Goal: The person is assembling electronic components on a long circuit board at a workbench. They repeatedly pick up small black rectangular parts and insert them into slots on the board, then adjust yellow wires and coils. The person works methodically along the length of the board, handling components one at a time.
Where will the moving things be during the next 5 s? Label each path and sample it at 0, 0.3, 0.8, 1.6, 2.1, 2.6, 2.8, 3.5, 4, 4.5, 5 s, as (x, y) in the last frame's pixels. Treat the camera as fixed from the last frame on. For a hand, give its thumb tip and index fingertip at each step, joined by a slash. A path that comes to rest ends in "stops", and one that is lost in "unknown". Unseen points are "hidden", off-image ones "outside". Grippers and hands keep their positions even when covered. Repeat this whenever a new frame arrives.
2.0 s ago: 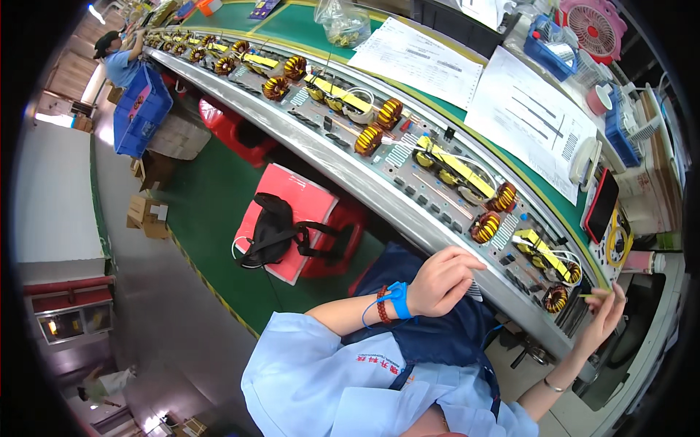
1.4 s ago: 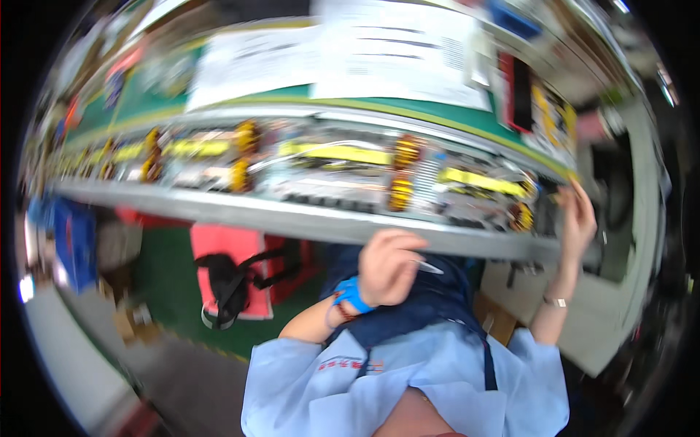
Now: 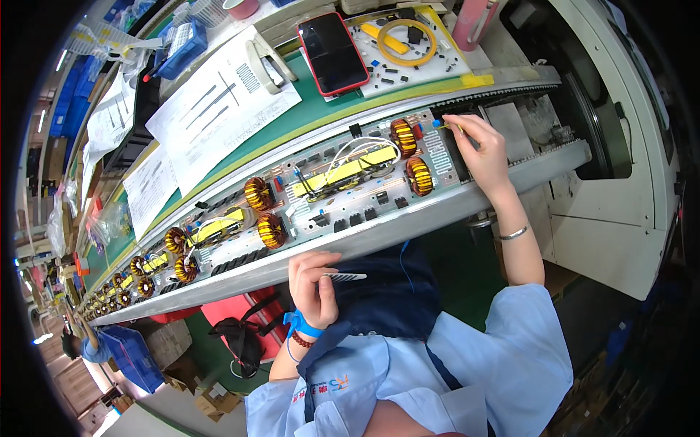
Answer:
small sheet of barcode labels: (348, 276) (340, 277) (339, 276) (315, 289) (301, 296) (295, 300) (290, 301) (279, 307) (265, 309) (262, 314) (260, 316)
short yellow-green wire: (452, 127) (420, 132) stops
left hand: (329, 274)/(332, 274) (325, 272)/(325, 273) (327, 268)/(322, 269) (305, 285)/(301, 288) (292, 291)/(288, 293) (290, 297)/(283, 297) (283, 296)/(279, 299) (272, 300)/(269, 303) (259, 303)/(255, 303) (256, 307)/(252, 309) (252, 309)/(250, 310)
right hand: (455, 131)/(447, 116) (455, 147)/(447, 125) (405, 217)/(389, 202) (334, 213)/(328, 208) (339, 210)/(331, 205) (342, 197)/(343, 192) (342, 194)/(348, 191) (341, 190)/(351, 189) (332, 207)/(334, 206) (331, 206)/(332, 205) (332, 199)/(330, 192)

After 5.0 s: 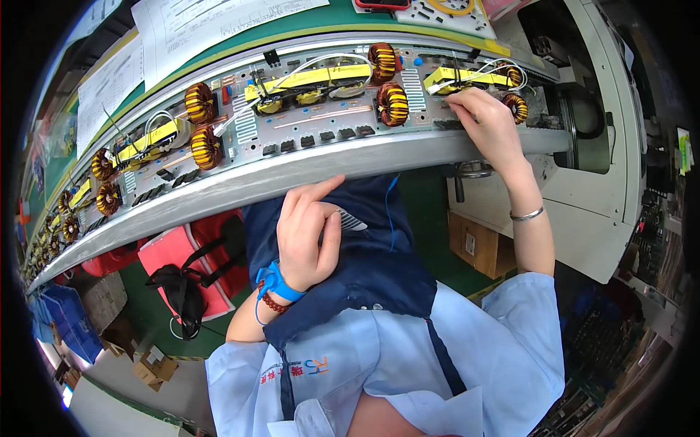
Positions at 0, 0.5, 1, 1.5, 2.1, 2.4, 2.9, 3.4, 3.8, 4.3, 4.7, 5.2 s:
small sheet of barcode labels: (351, 221) (343, 222) (328, 222) (312, 223) (366, 165) (414, 166) (407, 207) (406, 199) (408, 195) (407, 191) stops
right hand: (453, 107)/(453, 101) (450, 104)/(448, 96) (459, 105)/(453, 97) (569, 159)/(569, 153) (444, 146)/(433, 148) (508, 183)/(510, 182) (512, 53)/(506, 64) (497, 55)/(484, 67) (475, 55)/(461, 65) (529, 50)/(511, 44) (525, 43)/(511, 32) (449, 91)/(440, 69)

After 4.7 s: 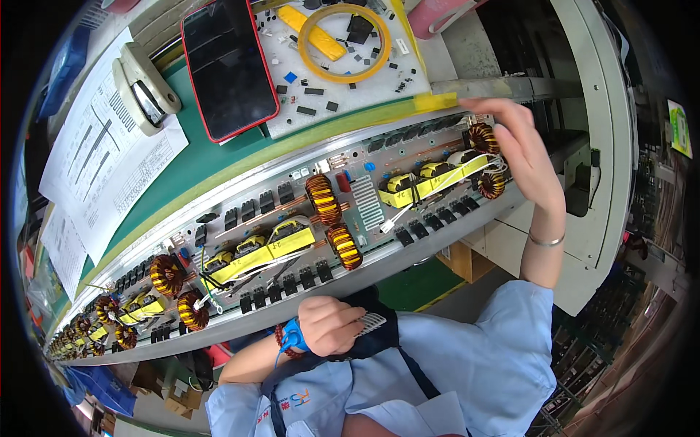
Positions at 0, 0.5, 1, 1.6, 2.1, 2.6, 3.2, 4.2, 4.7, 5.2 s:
circuit board with coils and yellow transformers: (440, 184) (441, 176) (456, 167) (469, 167) (468, 155) (466, 165) (469, 162) (479, 167) (476, 165) (471, 164)
left hand: (353, 328)/(359, 324) (354, 330)/(358, 324) (351, 325)/(359, 323) (352, 313)/(365, 313) (349, 323)/(355, 321) (356, 325)/(360, 332) (467, 227)/(462, 219) (455, 198)/(448, 188) (461, 214)/(466, 204) (454, 217)/(457, 207)
right hand: (494, 130)/(477, 110) (402, 212)/(391, 192) (418, 199)/(410, 181) (447, 191)/(456, 165) (451, 161)/(435, 130) (437, 163)/(439, 140) (474, 161)/(488, 141) (456, 155)/(467, 135) (479, 147)/(496, 125) (478, 144)/(488, 122)

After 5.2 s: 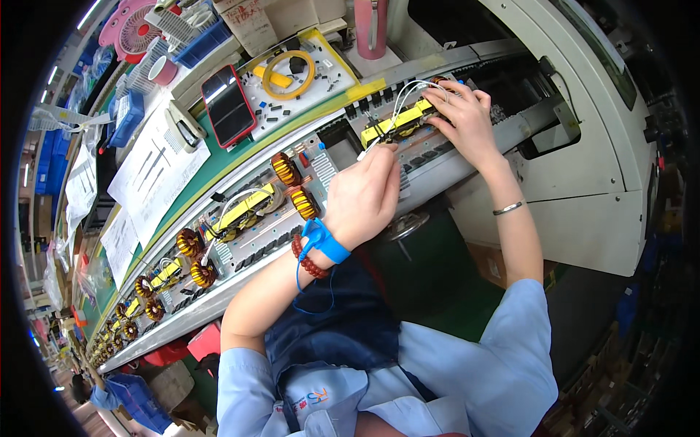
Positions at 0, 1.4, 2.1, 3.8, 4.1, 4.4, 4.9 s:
small sheet of barcode labels: hidden (287, 306) (287, 287) (259, 176) (226, 157) (248, 142) (270, 150)
circuit board with coils and yellow transformers: (409, 128) (398, 139) (398, 139) hidden hidden hidden hidden
left hand: (396, 169)/(394, 158) (272, 293)/(279, 293) (273, 283)/(278, 277) (257, 164)/(257, 165) (243, 153)/(246, 139) (256, 153)/(250, 147) (267, 160)/(262, 153)
right hand: (431, 119)/(427, 96) (333, 173)/(366, 150) (367, 149)/(389, 150) (279, 184)/(282, 177) (259, 179)/(269, 170) (262, 141)/(263, 125) (285, 150)/(288, 138)

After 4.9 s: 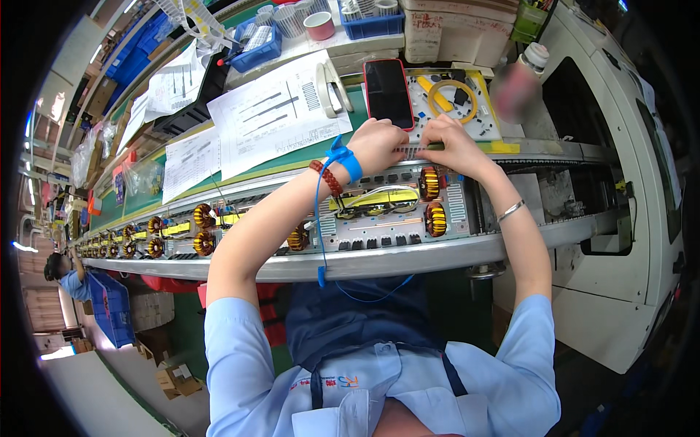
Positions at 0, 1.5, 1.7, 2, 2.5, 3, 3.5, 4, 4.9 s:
small sheet of barcode labels: (412, 151) (348, 123) (343, 122) (342, 133) stops
circuit board with coils and yellow transformers: (383, 209) (383, 209) (383, 209) (385, 211) (391, 212) (420, 206) (420, 206) hidden hidden
left hand: (401, 157)/(398, 148) (338, 128)/(335, 121) (334, 129)/(332, 114) (316, 108)/(315, 92) (199, 236)/(195, 229) (104, 283)/(105, 280) (104, 216)/(104, 215) (117, 203)/(117, 205) (119, 279)/(104, 272)
right hand: (422, 157)/(429, 148) (433, 159)/(438, 154) (456, 176)/(462, 170) (463, 199)/(469, 192) (470, 210)/(478, 212) (520, 181)/(522, 184) (400, 39)/(408, 43) (330, 68)/(353, 64) (266, 251)/(258, 224)

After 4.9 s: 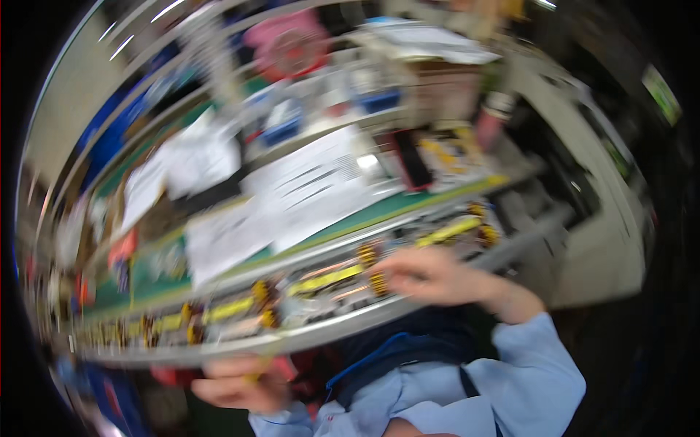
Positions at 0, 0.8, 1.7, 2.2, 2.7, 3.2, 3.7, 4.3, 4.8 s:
short yellow-green wire: (257, 374) (537, 261) (504, 217) (503, 218) (496, 219) stops
white cable with connector: hidden hidden (440, 245) (440, 245) (440, 245) (440, 245) (460, 238) hidden hidden
left hand: (240, 356)/(221, 353) (482, 302)/(483, 289) (468, 313)/(472, 305) (473, 311)/(475, 302) (434, 308)/(431, 284) (445, 291)/(446, 272) (456, 249)/(457, 242) (453, 241)/(451, 228) (464, 258)/(465, 244)
right hand: (397, 283)/(381, 267) (514, 257)/(512, 249) (496, 220)/(493, 210) (497, 220)/(493, 209) (511, 222)/(505, 210) (487, 228)/(479, 216) (484, 236)/(473, 229) (480, 238)/(472, 231) (477, 241)/(472, 235)

